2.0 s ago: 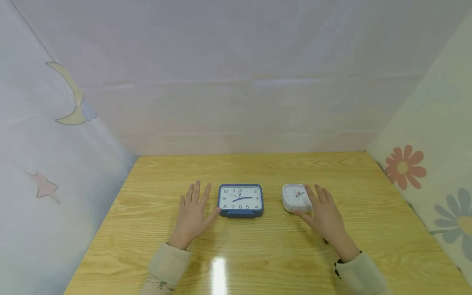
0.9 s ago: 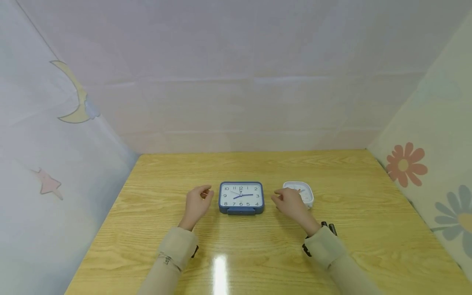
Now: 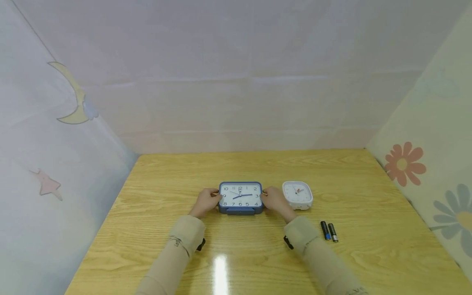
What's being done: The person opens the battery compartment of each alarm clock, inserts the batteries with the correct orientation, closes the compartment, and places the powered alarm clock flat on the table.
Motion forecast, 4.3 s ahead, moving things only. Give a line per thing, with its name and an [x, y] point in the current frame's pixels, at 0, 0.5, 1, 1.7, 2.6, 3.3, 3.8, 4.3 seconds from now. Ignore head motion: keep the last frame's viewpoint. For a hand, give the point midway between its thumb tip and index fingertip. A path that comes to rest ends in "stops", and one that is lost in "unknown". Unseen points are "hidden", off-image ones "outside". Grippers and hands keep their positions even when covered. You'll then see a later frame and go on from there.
left hand: [225, 194] [225, 195] [225, 196] [227, 197] [234, 198] [238, 193] [244, 184] [242, 182]
right hand: [267, 197] [266, 201] [265, 197] [265, 187] [263, 178] [260, 176] stops

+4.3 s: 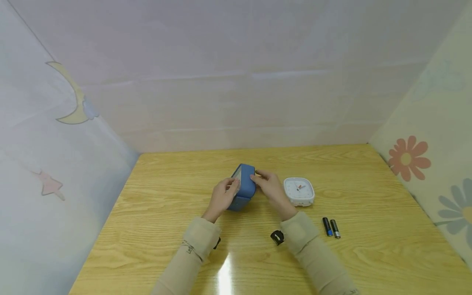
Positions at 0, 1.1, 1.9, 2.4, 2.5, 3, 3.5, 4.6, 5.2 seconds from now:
left hand: [242, 180] [242, 177] [246, 178] [244, 179] [243, 179] [240, 180] [241, 181] [229, 182] [224, 186]
right hand: [257, 174] [251, 176] [256, 176] [256, 174] [257, 174] [260, 185] [263, 190] [259, 194] [266, 191]

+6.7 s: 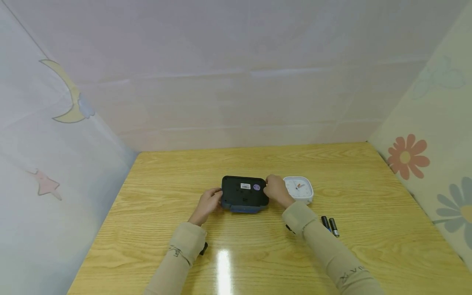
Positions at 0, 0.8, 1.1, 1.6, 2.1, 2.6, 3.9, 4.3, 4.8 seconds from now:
right hand: [272, 188] [271, 187] [270, 188] [269, 186] [256, 193] [249, 201] stops

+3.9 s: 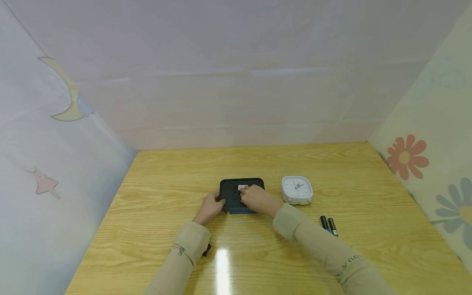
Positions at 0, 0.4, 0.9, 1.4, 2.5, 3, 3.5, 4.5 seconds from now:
black battery cover: [238, 197] [238, 197] [239, 196] [238, 195] [241, 193] [245, 193] [259, 198] [262, 212]
right hand: [246, 201] [247, 201] [246, 200] [246, 199] [250, 193] [253, 190] [258, 192] [265, 208]

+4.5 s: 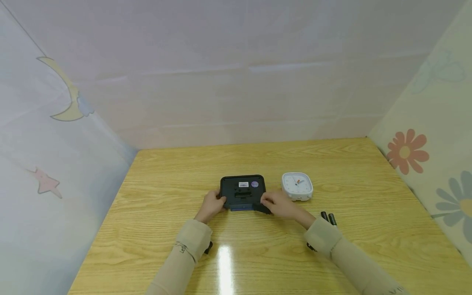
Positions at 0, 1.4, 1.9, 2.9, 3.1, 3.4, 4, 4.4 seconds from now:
black battery cover: [263, 209] [263, 228] stops
black and blue battery: [324, 216] [324, 216] [324, 216] [324, 216] [325, 218] [325, 221] [326, 226] [326, 226]
right hand: [266, 205] [266, 223] [270, 223] [292, 221] [298, 221] [309, 219] [328, 220] [331, 223]

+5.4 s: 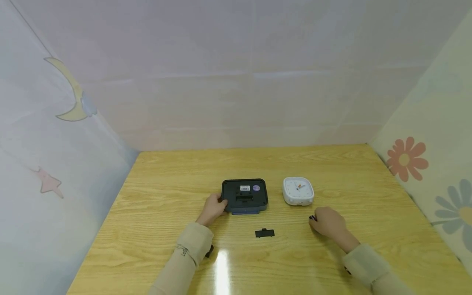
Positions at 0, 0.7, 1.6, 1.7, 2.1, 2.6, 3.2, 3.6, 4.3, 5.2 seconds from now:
black and blue battery: [313, 219] [301, 210] [286, 205] [285, 205] [279, 204] [270, 200] [259, 195] [255, 195] [252, 196] [245, 197]
right hand: [320, 224] [306, 215] [289, 206] [288, 206] [280, 198] [274, 195] [263, 193] [260, 194] [259, 197] [253, 200]

